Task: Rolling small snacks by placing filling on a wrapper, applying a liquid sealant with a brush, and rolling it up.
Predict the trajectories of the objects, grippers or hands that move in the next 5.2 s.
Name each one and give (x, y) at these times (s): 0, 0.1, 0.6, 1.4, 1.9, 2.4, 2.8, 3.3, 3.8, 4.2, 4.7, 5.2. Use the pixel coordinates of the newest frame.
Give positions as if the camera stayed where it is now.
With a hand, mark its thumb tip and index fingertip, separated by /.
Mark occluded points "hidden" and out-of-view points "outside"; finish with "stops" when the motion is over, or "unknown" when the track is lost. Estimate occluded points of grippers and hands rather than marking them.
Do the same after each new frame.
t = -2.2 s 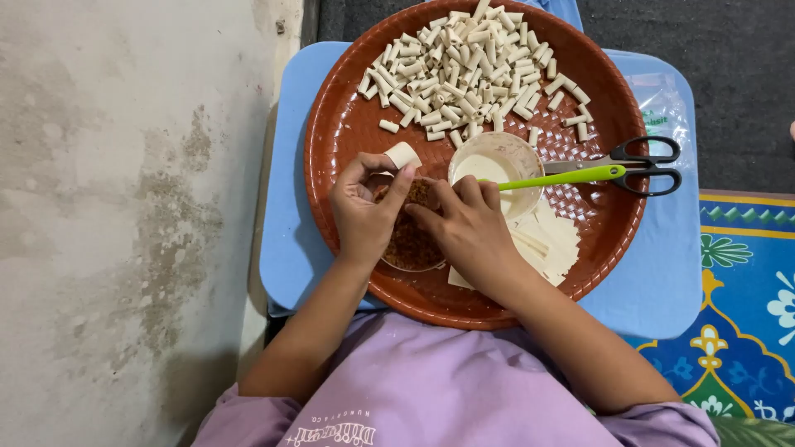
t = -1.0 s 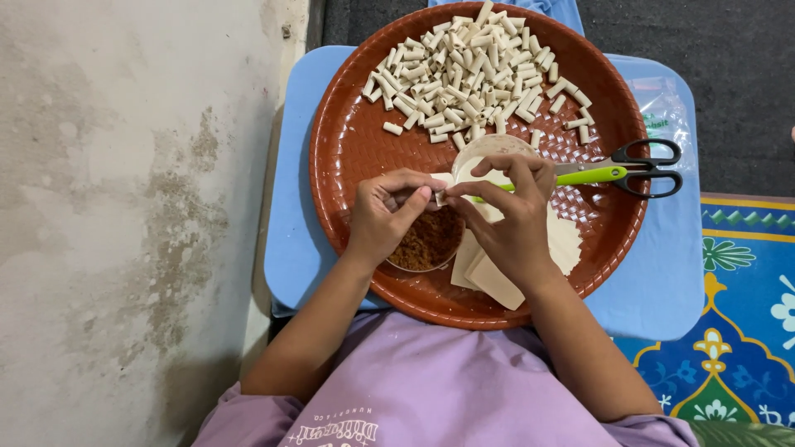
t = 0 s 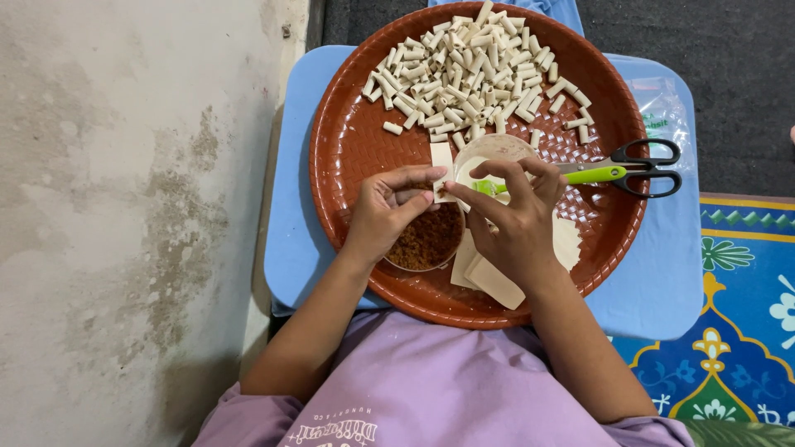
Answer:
small cream pastry wrapper: (442, 171) (443, 173) (416, 157) (430, 166) (441, 174) (441, 176) (443, 176) (443, 178) (442, 178) (441, 177) (445, 177) (452, 178)
left hand: (431, 193)/(437, 170) (431, 194)/(437, 171) (403, 177)/(411, 154) (413, 180)/(423, 160) (424, 185)/(437, 168) (423, 186)/(435, 171) (424, 185)/(436, 169) (424, 187)/(437, 171) (422, 187)/(434, 171) (423, 188)/(436, 172) (432, 197)/(441, 175) (453, 218)/(451, 186)
right hand: (481, 194)/(447, 188) (481, 194)/(447, 188) (454, 217)/(447, 213) (455, 196)/(455, 194) (449, 189)/(454, 190) (467, 190)/(451, 188) (459, 190)/(452, 186) (454, 191)/(457, 190) (456, 203)/(455, 190) (458, 192)/(455, 190) (457, 190)/(458, 195) (453, 201)/(461, 201)

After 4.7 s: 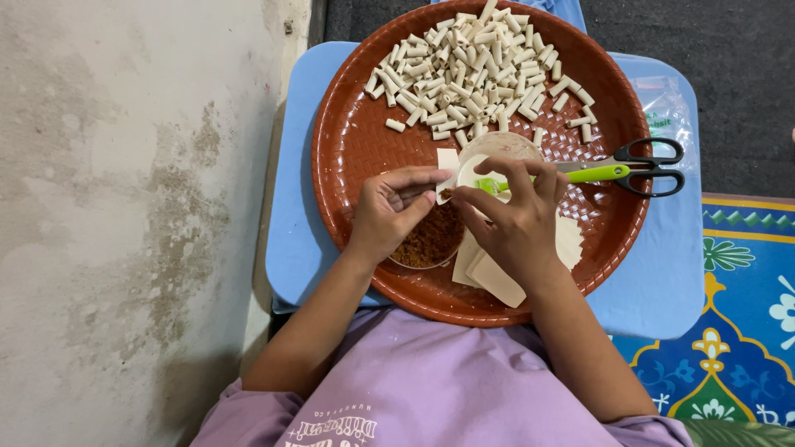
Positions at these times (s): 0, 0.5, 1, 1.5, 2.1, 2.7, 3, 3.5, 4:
left hand: (434, 194)/(443, 172) (455, 215)/(454, 183) (448, 201)/(445, 181) (443, 194)/(441, 174) (452, 204)/(451, 183) (442, 196)/(440, 183) (444, 193)/(443, 180) (446, 193)/(446, 178) (449, 200)/(445, 187)
right hand: (459, 188)/(460, 193) (456, 198)/(464, 198) (449, 202)/(465, 197) (452, 195)/(452, 197) (452, 197)/(459, 197) (446, 202)/(462, 188) (450, 195)/(445, 194) (457, 192)/(455, 193) (450, 199)/(462, 193)

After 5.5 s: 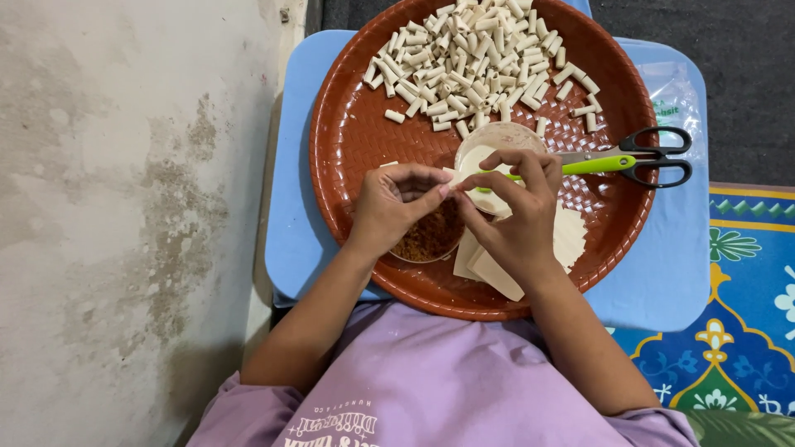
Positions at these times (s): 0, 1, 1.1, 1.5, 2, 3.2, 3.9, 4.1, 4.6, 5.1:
small cream pastry wrapper: (453, 180) (442, 173) (444, 174) (446, 177) (441, 172) (446, 192) (450, 177) (454, 157) stops
green silicone brush: (563, 170) (563, 170) (563, 170) (563, 170) (563, 170) (563, 170) (563, 170) (551, 167) (534, 161) (545, 157)
left hand: (448, 192)/(446, 178) (437, 180)/(413, 138) (439, 180)/(415, 139) (440, 181)/(419, 137) (433, 176)/(407, 131) (447, 200)/(399, 123) (442, 185)/(405, 163) (449, 163)/(411, 158) (449, 155)/(421, 164) (449, 159)/(423, 169)
right hand: (456, 189)/(462, 186) (469, 184)/(480, 163) (454, 189)/(474, 163) (467, 184)/(484, 167) (469, 184)/(470, 165) (452, 198)/(446, 186) (585, 169)/(681, 138) (559, 159)/(623, 126) (532, 160)/(522, 162) (546, 151)/(541, 155)

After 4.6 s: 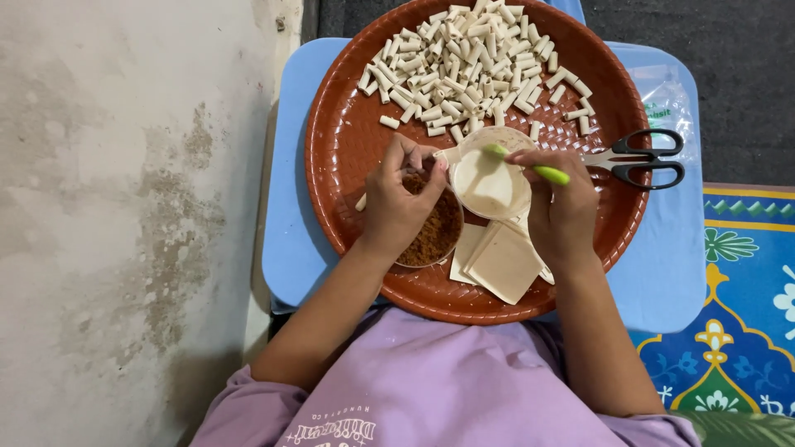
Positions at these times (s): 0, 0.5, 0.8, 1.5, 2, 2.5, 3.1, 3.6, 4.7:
small cream pastry wrapper: (447, 156) (450, 161) (451, 162) (454, 163) (455, 165) (457, 164) (456, 164) (456, 165) (472, 167)
green silicone brush: (527, 164) (538, 160) (532, 168) (543, 168) (585, 173) (562, 161) (578, 171) (579, 168) (591, 203)
left hand: (443, 159)/(416, 169) (443, 163)/(418, 173) (446, 164)/(420, 176) (447, 166)/(420, 183) (448, 170)/(426, 190) (449, 170)/(426, 190) (450, 174)/(436, 186) (450, 174)/(436, 187) (465, 177)/(434, 187)
right hand: (526, 163)/(516, 165) (539, 154)/(534, 158) (533, 159)/(531, 163) (543, 157)/(540, 162) (600, 173)/(595, 171) (565, 155)/(562, 162) (584, 161)/(599, 166) (583, 167)/(601, 173) (651, 227)/(635, 212)

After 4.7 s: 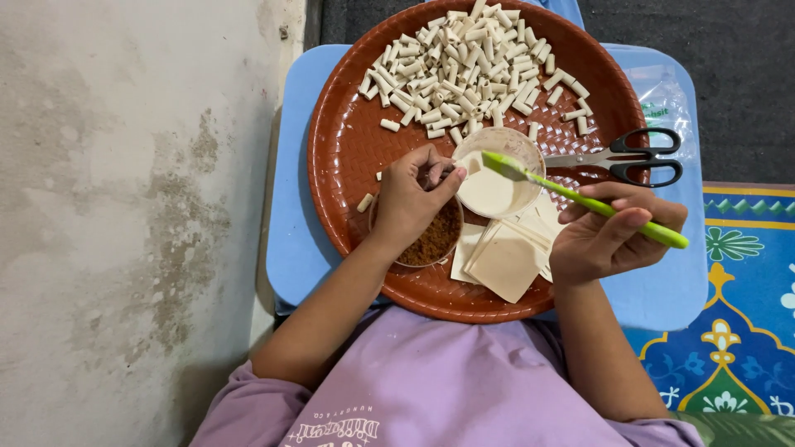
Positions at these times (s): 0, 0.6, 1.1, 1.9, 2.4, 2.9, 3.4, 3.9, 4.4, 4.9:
green silicone brush: (581, 200) (582, 198) (575, 194) (576, 203) (586, 203) (575, 196) (572, 201) (569, 203) (580, 199) (564, 174)
left hand: (460, 177)/(430, 187) (461, 178)/(431, 187) (464, 177)/(433, 187) (460, 177)/(432, 187) (460, 176)/(442, 190) (464, 176)/(458, 176) (461, 173)/(446, 189) (462, 175)/(452, 185) (462, 176)/(450, 190) (461, 183)/(427, 181)
right hand: (643, 223)/(628, 209) (644, 220)/(628, 200) (639, 219)/(627, 199) (639, 219)/(630, 203) (657, 204)/(636, 197) (638, 195)/(626, 191) (633, 206)/(622, 198) (627, 207)/(617, 201) (641, 205)/(630, 199) (578, 155)/(635, 138)

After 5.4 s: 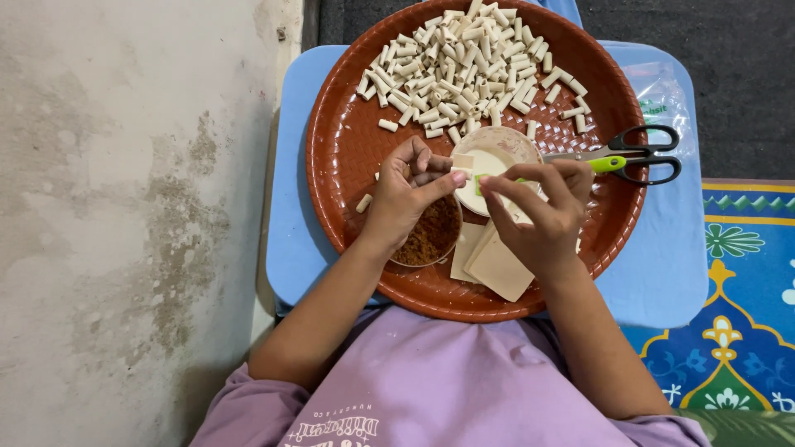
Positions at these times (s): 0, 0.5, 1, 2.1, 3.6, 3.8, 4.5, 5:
small cream pastry wrapper: (461, 168) (471, 174) (475, 177) (472, 180) (470, 179) (468, 178) (460, 171) (463, 172)
left hand: (460, 173)/(423, 170) (463, 177)/(430, 170) (468, 185)/(432, 171) (463, 175)/(430, 160) stops
right hand: (489, 178)/(485, 179) (486, 174)/(477, 182) (487, 172)/(486, 180) (487, 188)/(481, 172) (511, 191)/(472, 166) (512, 193)/(469, 172) (508, 193)/(476, 183) (504, 199)/(480, 185)

